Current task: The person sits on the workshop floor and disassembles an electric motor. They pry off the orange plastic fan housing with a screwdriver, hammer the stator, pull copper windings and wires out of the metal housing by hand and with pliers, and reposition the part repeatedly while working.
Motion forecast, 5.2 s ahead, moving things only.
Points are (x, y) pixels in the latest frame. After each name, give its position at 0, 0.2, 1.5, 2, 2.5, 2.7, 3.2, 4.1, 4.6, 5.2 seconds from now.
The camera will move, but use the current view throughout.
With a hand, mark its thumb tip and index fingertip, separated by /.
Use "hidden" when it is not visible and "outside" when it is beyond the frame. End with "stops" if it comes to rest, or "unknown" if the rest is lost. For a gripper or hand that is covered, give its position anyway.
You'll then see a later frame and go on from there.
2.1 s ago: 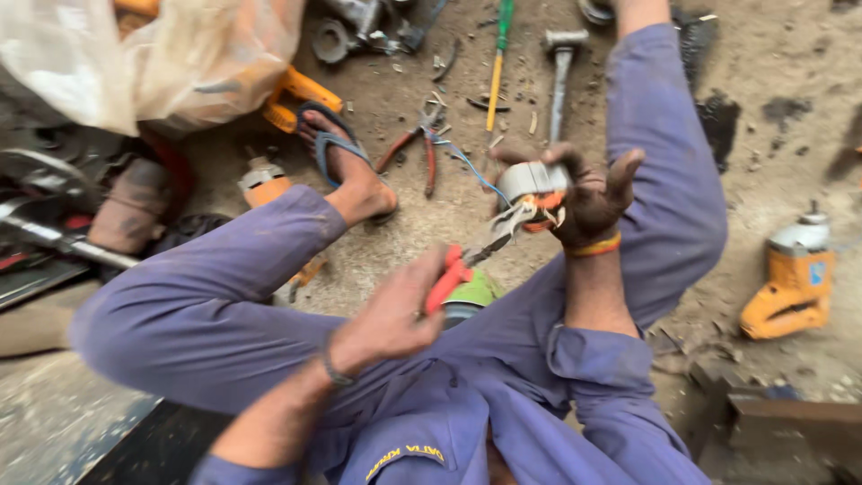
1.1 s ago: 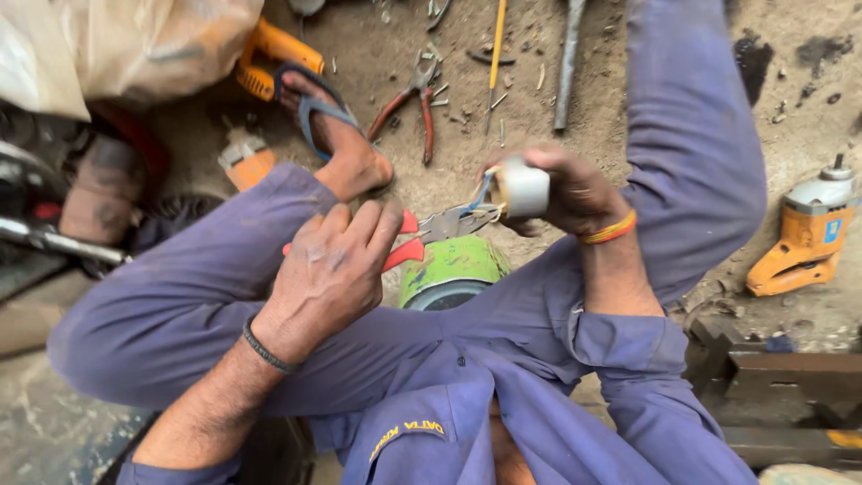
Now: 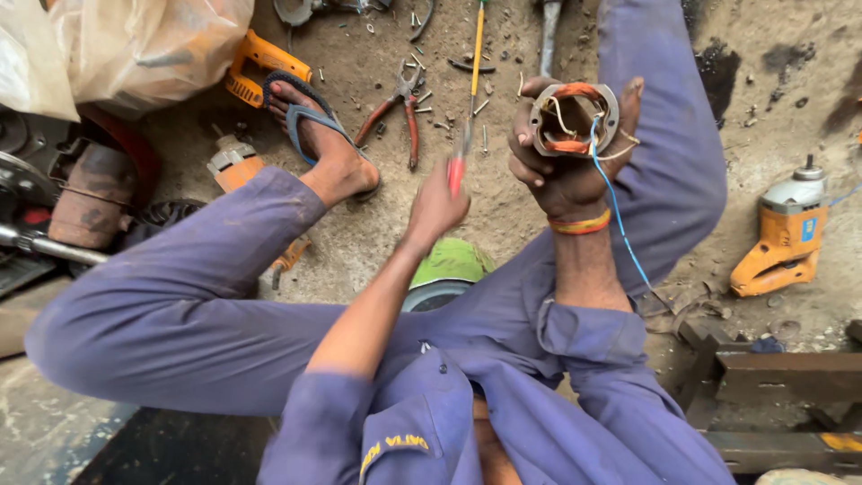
metal motor stator with copper windings: (574, 120) (586, 126) (524, 144) (531, 150) (541, 144) (525, 144) (518, 141) (517, 122) (612, 83) (566, 106)
bright red-handled combination pliers: (458, 159) (452, 126) (463, 120) stops
blue lead wire: (617, 218) (633, 216) (544, 251) (400, 161) (407, 167) (403, 175) (419, 186) (484, 115) (583, 171) (530, 121)
left hand: (463, 189)/(450, 162) (456, 151)/(453, 111) (521, 221)/(541, 189) (478, 146)/(476, 147) (475, 171)/(477, 162) (464, 162)/(469, 147) (507, 171)/(498, 165) (522, 114)/(525, 131) (473, 224)/(466, 205) (544, 163)/(524, 133)
right hand: (649, 88)/(533, 97) (663, 87)/(541, 113) (563, 104)/(498, 119) (479, 174)/(539, 106) (493, 177)/(558, 93) (478, 176)/(560, 80) (558, 115)/(496, 106) (530, 87)/(526, 114) (675, 44)/(628, 44) (633, 67)/(549, 89)

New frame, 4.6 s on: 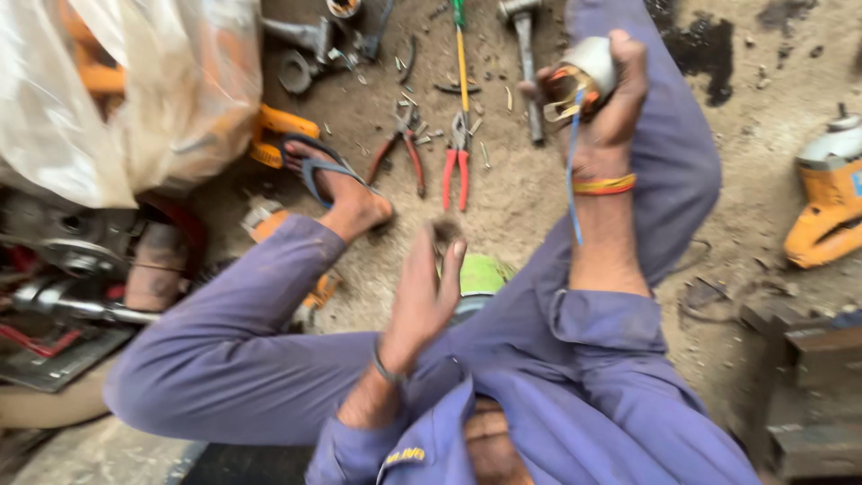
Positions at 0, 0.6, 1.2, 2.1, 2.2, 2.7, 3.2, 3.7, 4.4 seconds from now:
metal motor stator with copper windings: (579, 81) (540, 111) (548, 103) (454, 151) (451, 152) (459, 161) (479, 151) (483, 140) (557, 114)
blue lead wire: (571, 168) (508, 131) (515, 117) hidden hidden hidden hidden hidden hidden
left hand: (469, 237)/(460, 220) (518, 168)/(492, 145) (487, 156)/(493, 152) (435, 217)/(408, 196) (435, 209)/(410, 178) (450, 208)/(452, 206) (472, 214)/(470, 209) (443, 184)/(466, 189) (451, 215)/(440, 208)
right hand: (628, 33)/(587, 42) (593, 62)/(522, 99) (569, 70)/(551, 70) (471, 101)/(440, 118) (470, 110)/(433, 129) (498, 113)/(442, 140) (516, 110)/(458, 129) (522, 105)/(475, 113) (616, 86)/(539, 90)

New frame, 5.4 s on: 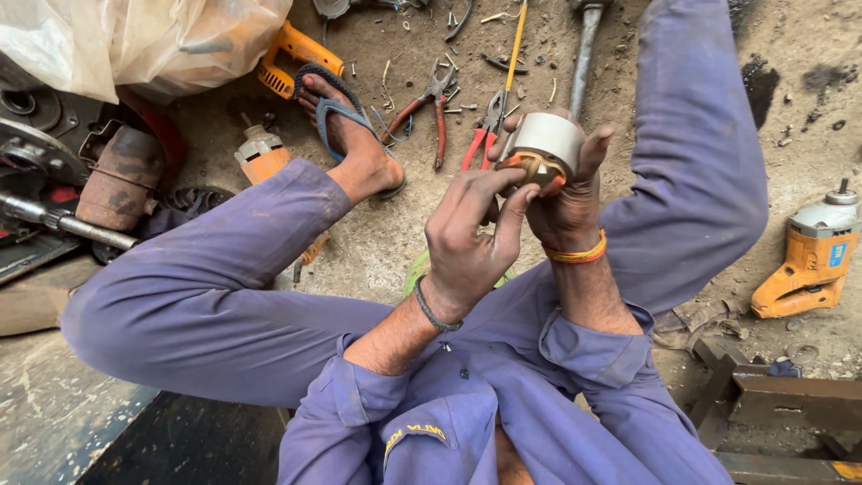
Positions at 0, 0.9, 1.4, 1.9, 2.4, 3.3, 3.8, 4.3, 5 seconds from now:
metal motor stator with copper windings: (541, 152) (609, 143) (550, 166) (544, 154) (714, 129) (702, 147) (702, 170) (720, 161) (716, 144)
left hand: (531, 192)/(516, 173) (450, 189)/(452, 169) (516, 196)/(514, 145) (482, 171)/(488, 140) (453, 148)/(448, 144) (483, 69)/(483, 64) unknown
right hand: (615, 130)/(534, 126) (683, 109)/(576, 125) (615, 144)/(539, 139) (617, 108)/(517, 145) (773, 136)/(722, 96) (793, 133)/(690, 98) (799, 163)/(685, 127) (797, 162)/(666, 136) (795, 143)/(688, 110)

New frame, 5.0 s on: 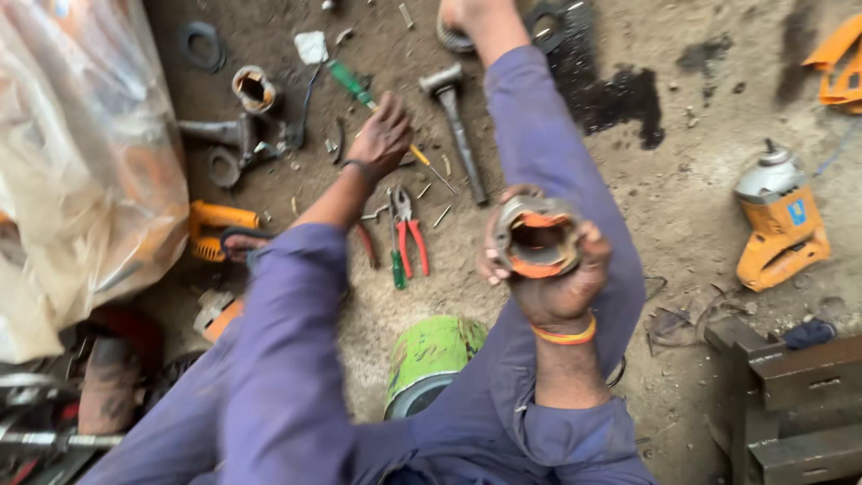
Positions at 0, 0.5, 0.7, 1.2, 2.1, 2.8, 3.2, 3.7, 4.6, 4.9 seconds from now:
metal motor stator with copper windings: (539, 237) (510, 242) (499, 246) (486, 243) (488, 244) (472, 242) (469, 251) (465, 265) (459, 245) (510, 229)
long screwdriver with yellow sleeve and green handle: (393, 131) (366, 339) (385, 353) (381, 362) (358, 359) (359, 361) (359, 364) (368, 357) (360, 334) (379, 318)
left hand: (406, 133)/(407, 112) (346, 366)/(353, 343) (372, 371)/(376, 346) (374, 385)/(376, 353) (344, 383)/(345, 361) (353, 387)/(343, 353) (358, 383)/(350, 351) (369, 381)/(360, 362) (365, 353)/(350, 353) (381, 332)/(384, 334)
right hand: (598, 225)/(510, 206) (548, 210)/(513, 201) (531, 222)/(504, 209) (521, 220)/(490, 209) (538, 222)/(497, 213) (512, 218)/(475, 208) (502, 220)/(470, 215) (485, 230)/(464, 235) (472, 211)/(455, 208) (553, 197)/(521, 196)

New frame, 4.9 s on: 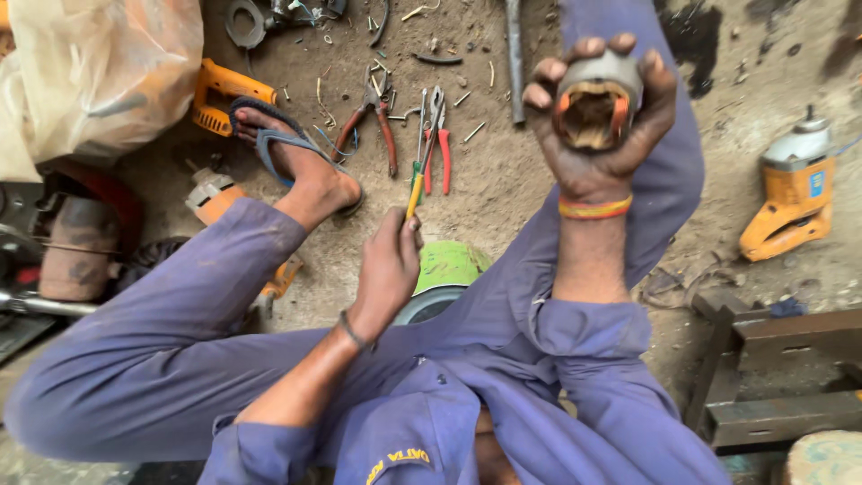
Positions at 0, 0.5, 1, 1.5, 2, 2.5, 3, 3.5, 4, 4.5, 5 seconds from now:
metal motor stator with copper windings: (597, 101) (603, 114) (599, 118) (526, 125) (554, 119) (567, 126) (572, 117) (521, 126) (564, 94) (509, 118) (364, 66)
long screwdriver with yellow sleeve and green handle: (412, 205) (434, 231) (430, 233) (404, 247) (402, 256) (416, 262) (431, 247) (345, 278) (417, 166) (421, 160) (421, 160)
metal hammer: (515, 51) (515, 51) (515, 51) (515, 51) (515, 51) (515, 51) (515, 51) (515, 51) (515, 51) (515, 51) (510, 23)
left hand: (412, 221)/(413, 225) (429, 246)/(425, 230) (427, 250)/(417, 231) (404, 262)/(393, 244) (402, 272)/(391, 249) (419, 278)/(405, 256) (431, 259)/(423, 245) (362, 282)/(348, 282) (424, 173)/(418, 167) (535, 187)/(475, 74) (398, 67)/(343, 46)
right hand: (657, 63)/(623, 58) (659, 85)/(628, 76) (668, 90)/(631, 76) (573, 81)/(527, 71) (605, 80)/(553, 86) (632, 95)/(584, 94) (636, 87)/(594, 83) (562, 81)/(535, 85) (619, 77)/(549, 51) (566, 94)/(515, 57) (481, 39)/(539, 13)

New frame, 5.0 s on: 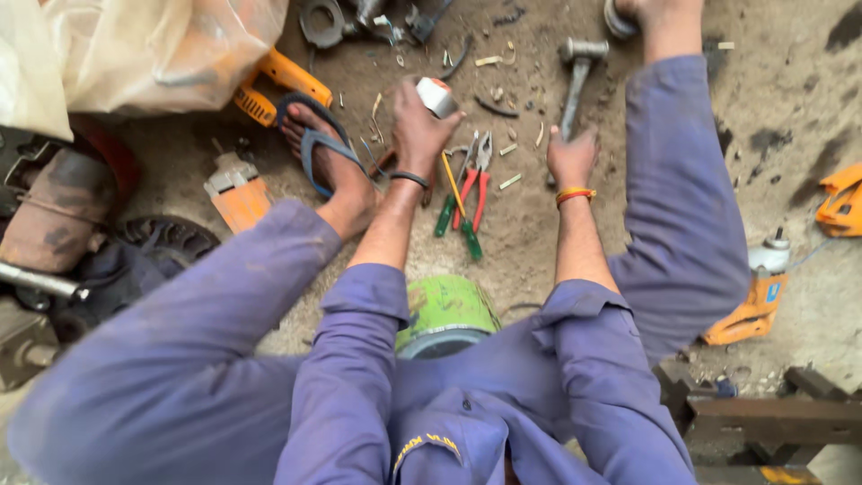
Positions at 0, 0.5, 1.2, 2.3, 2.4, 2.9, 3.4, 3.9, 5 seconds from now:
metal motor stator with copper windings: (432, 97) (503, 61) (515, 68) (521, 73) (517, 73) (557, 108) (600, 201) (592, 270) (564, 259)
metal hammer: (574, 97) (590, 94) (564, 114) (589, 137) (621, 121) (612, 170) stops
left hand: (466, 107)/(418, 72) (518, 93)/(496, 22) (521, 88)/(506, 36) (524, 101)/(514, 43) (525, 98)/(510, 43) (541, 92)/(564, 107) (588, 182)/(610, 191) (555, 293)/(569, 220) (595, 309)/(593, 230)
right hand: (547, 104)/(604, 97) (571, 89)/(588, 88) (528, 120)/(532, 138) (528, 133)/(538, 148) (561, 137)/(572, 166) (550, 176)/(600, 78) (591, 250)/(624, 157) (543, 303)/(632, 217) (624, 206)/(556, 197)

